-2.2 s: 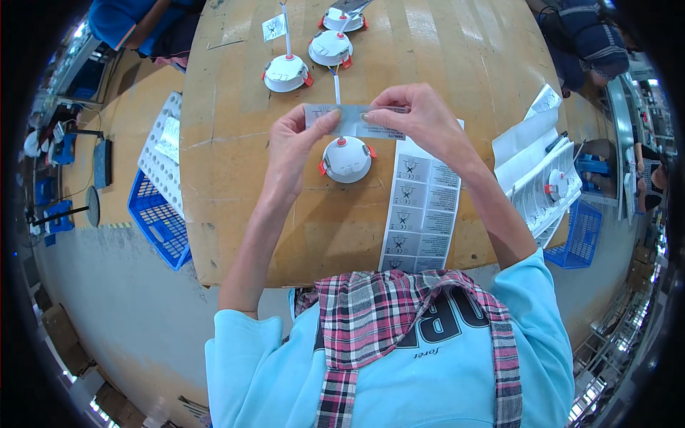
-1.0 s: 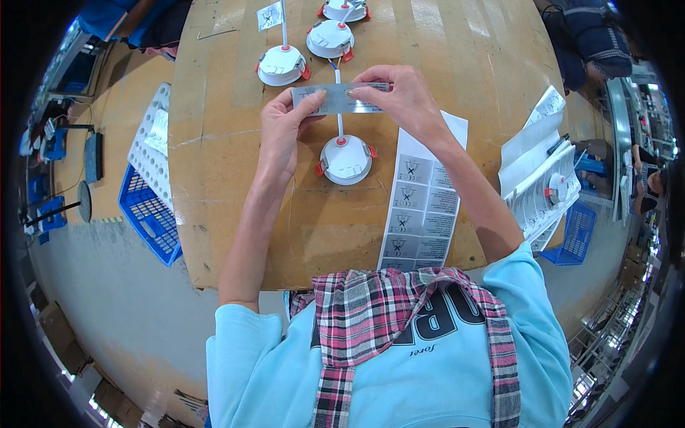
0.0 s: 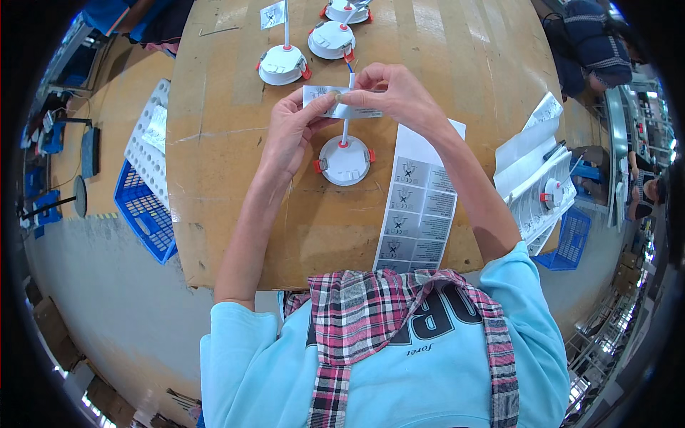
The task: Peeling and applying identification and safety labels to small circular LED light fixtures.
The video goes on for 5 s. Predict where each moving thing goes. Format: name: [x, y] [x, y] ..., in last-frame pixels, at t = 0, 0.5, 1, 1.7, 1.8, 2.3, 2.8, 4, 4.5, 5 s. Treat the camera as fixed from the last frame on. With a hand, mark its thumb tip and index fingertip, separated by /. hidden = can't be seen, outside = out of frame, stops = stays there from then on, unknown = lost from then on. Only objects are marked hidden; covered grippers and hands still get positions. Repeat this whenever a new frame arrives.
silver safety label: [341, 103] [350, 84] [345, 98] [334, 122] [336, 122] [346, 111] [348, 98] [351, 94] [350, 95] [344, 95]
left hand: [327, 95]/[332, 92] [354, 155]/[341, 126] [329, 142]/[318, 122] [361, 103]/[368, 104] [358, 101]/[367, 103] [348, 89]/[354, 92] [337, 88]/[346, 86] [337, 85]/[346, 84] [335, 88]/[344, 87] [331, 87]/[341, 84]
right hand: [343, 98]/[354, 95] [361, 80]/[373, 86] [358, 94]/[367, 93] [358, 117]/[361, 108] [359, 117]/[363, 108] [365, 107]/[368, 100] [370, 93]/[368, 82] [365, 96]/[375, 85] [365, 96]/[373, 83] [361, 93]/[368, 83]

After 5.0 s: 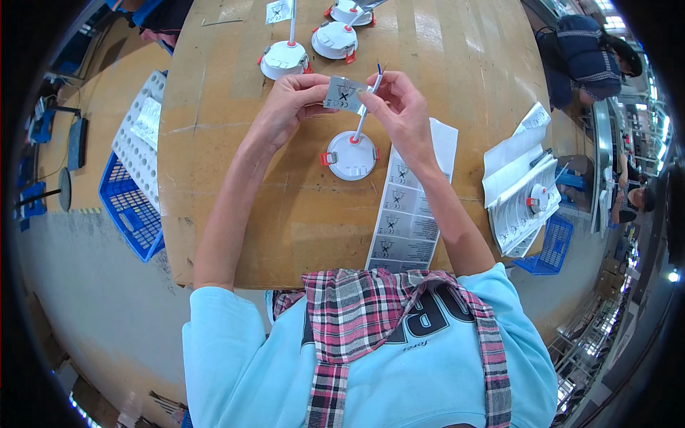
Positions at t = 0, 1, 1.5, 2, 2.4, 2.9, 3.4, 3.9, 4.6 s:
white round LED downlight with red clips: [351, 155] [362, 157] [364, 157] [364, 157] [360, 160] [359, 159] [346, 161] [355, 162] [314, 113]
silver safety label: [345, 95] [350, 98] [349, 101] [348, 101] [346, 100] [345, 97] [345, 96] [341, 100] [318, 57]
left hand: [331, 87]/[341, 85] [333, 90]/[344, 90] [333, 92]/[347, 93] [332, 85]/[348, 91] [335, 86]/[344, 92] [333, 85]/[340, 89] [333, 82]/[339, 85] [370, 167]/[356, 129] [329, 130]/[331, 103]
right hand: [362, 94]/[368, 85] [366, 87]/[366, 92] [363, 88]/[365, 94] [357, 87]/[363, 96] [362, 85]/[363, 93] [366, 89]/[368, 89] [360, 103]/[361, 106] [363, 109]/[363, 112] [391, 94]/[380, 95]

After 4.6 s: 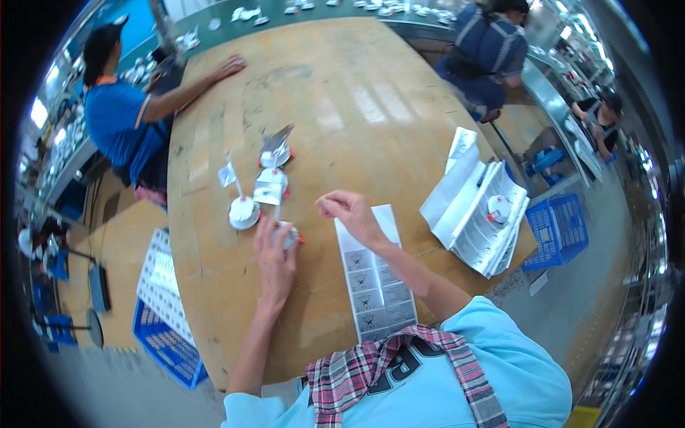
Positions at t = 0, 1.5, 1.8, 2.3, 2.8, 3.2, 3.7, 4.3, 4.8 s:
white round LED downlight with red clips: [284, 236] [297, 217] [297, 217] [268, 196] hidden hidden hidden [243, 107] [243, 107]
silver safety label: [269, 193] [289, 175] [289, 175] hidden hidden hidden hidden hidden hidden
white round LED downlight with flag label: [244, 213] [244, 213] [244, 213] [237, 193] [232, 158] [224, 121] [217, 116] [224, 107] [224, 107]
white round LED downlight with flag label: [272, 180] [272, 180] [272, 180] [277, 169] [277, 134] [263, 100] [262, 93] [277, 86] [277, 86]
white round LED downlight with flag label: [275, 156] [275, 156] [275, 156] [275, 156] [263, 117] [252, 88] [244, 83] stops
left hand: [296, 246]/[288, 226] [410, 244]/[419, 236] [426, 256]/[432, 234] [294, 187]/[254, 163] [284, 144]/[250, 130] [269, 106]/[242, 102] [250, 90]/[229, 86] [316, 187]/[305, 160] [321, 185]/[308, 161]
right hand: [325, 201]/[320, 205] [380, 202]/[373, 202] [374, 193]/[367, 195] [372, 200]/[367, 203] [373, 203]/[368, 206] [374, 207]/[369, 209] [367, 209]/[364, 209] [363, 204]/[360, 205] [363, 200]/[358, 202]

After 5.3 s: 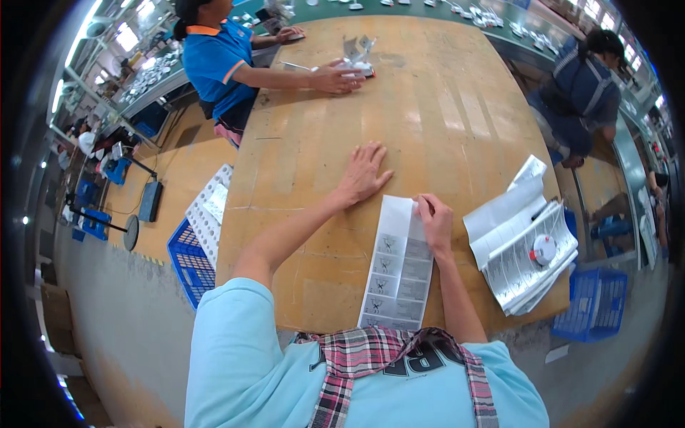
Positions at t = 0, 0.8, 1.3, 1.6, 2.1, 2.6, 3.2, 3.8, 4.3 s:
full sheet of silver labels: [530, 260] [530, 260] [530, 260] [530, 260] [522, 243] [408, 188] [338, 244] [347, 255] [350, 244]
left hand: [390, 174]/[384, 149] [389, 180]/[384, 172] [421, 199]/[421, 182] [493, 242]/[491, 222] [492, 229]/[488, 223] [352, 147]/[352, 148] [282, 267]/[291, 263] [276, 272]/[296, 261] [287, 253]/[291, 250]
right hand: [421, 199]/[417, 200] [428, 191]/[421, 191] [500, 244]/[499, 240] [543, 246]/[557, 238] [534, 249]/[558, 237] [507, 205]/[535, 175] [403, 251]/[392, 240] [426, 263]/[415, 255] [417, 250]/[421, 244]

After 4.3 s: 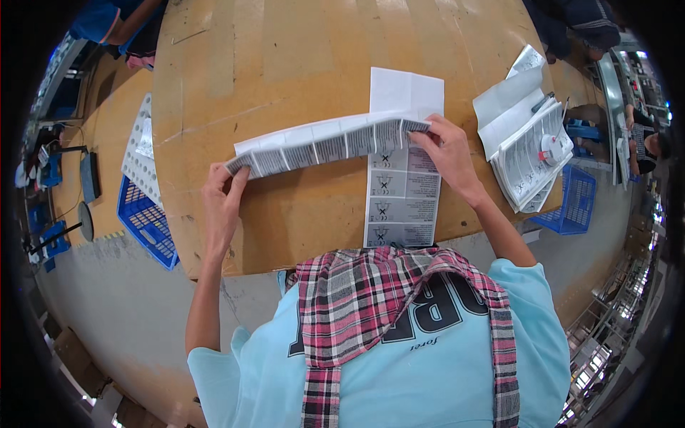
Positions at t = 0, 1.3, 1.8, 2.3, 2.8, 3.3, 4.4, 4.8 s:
full sheet of silver labels: [330, 142] [325, 139] [327, 137] [316, 141] [315, 140] [326, 140] [320, 151] [322, 148]
left hand: [248, 173]/[250, 167] [238, 167]/[223, 146] [240, 168]/[241, 148] [241, 166]/[241, 153] [244, 162]/[241, 152] [248, 166]/[265, 137] [274, 203]/[295, 171] [272, 200]/[294, 168]
right hand: [413, 139]/[415, 131] [407, 133]/[417, 126] [408, 124]/[412, 122] [409, 121]/[416, 119] [410, 120]/[417, 121] [408, 121]/[416, 121] [413, 123]/[416, 115] [356, 171]/[327, 163]

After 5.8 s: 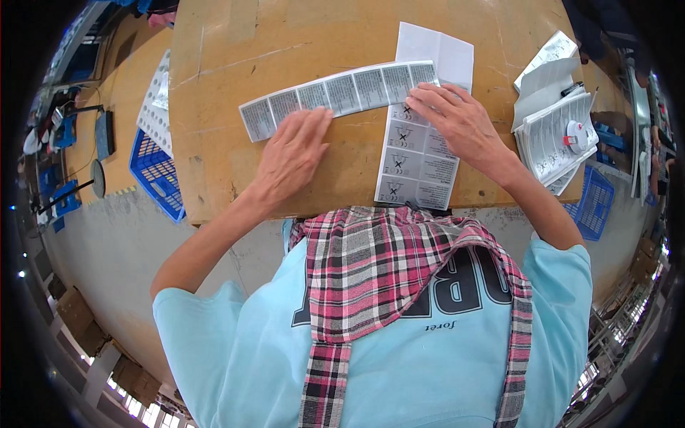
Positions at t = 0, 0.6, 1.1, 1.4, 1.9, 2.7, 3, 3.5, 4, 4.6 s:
white round LED downlight with bare cable: [576, 136] [576, 136] [576, 136] [576, 136] [576, 136] [576, 136] [576, 136] [576, 136] [590, 143] [559, 118]
full sheet of silver labels: [340, 94] [334, 102] [344, 94] [340, 92] [348, 78] [395, 98] [476, 68] [526, 72] [545, 115] [547, 130]
left hand: [322, 148]/[332, 114] [225, 171]/[224, 149] [288, 119]/[301, 75] [344, 129]/[356, 102] [350, 87]/[346, 72] [270, 110]/[266, 107] [231, 14]/outside [507, 52]/[497, 55] [536, 109]/[530, 111] [545, 120]/[536, 102]
right hand: [436, 118]/[414, 103] [437, 123]/[412, 107] [413, 120]/[406, 110] [409, 113]/[401, 99] [415, 82]/[413, 76] [506, 92]/[507, 87] [550, 108]/[551, 104] [592, 133]/[600, 119] [591, 136]/[590, 132] [544, 116]/[568, 107]

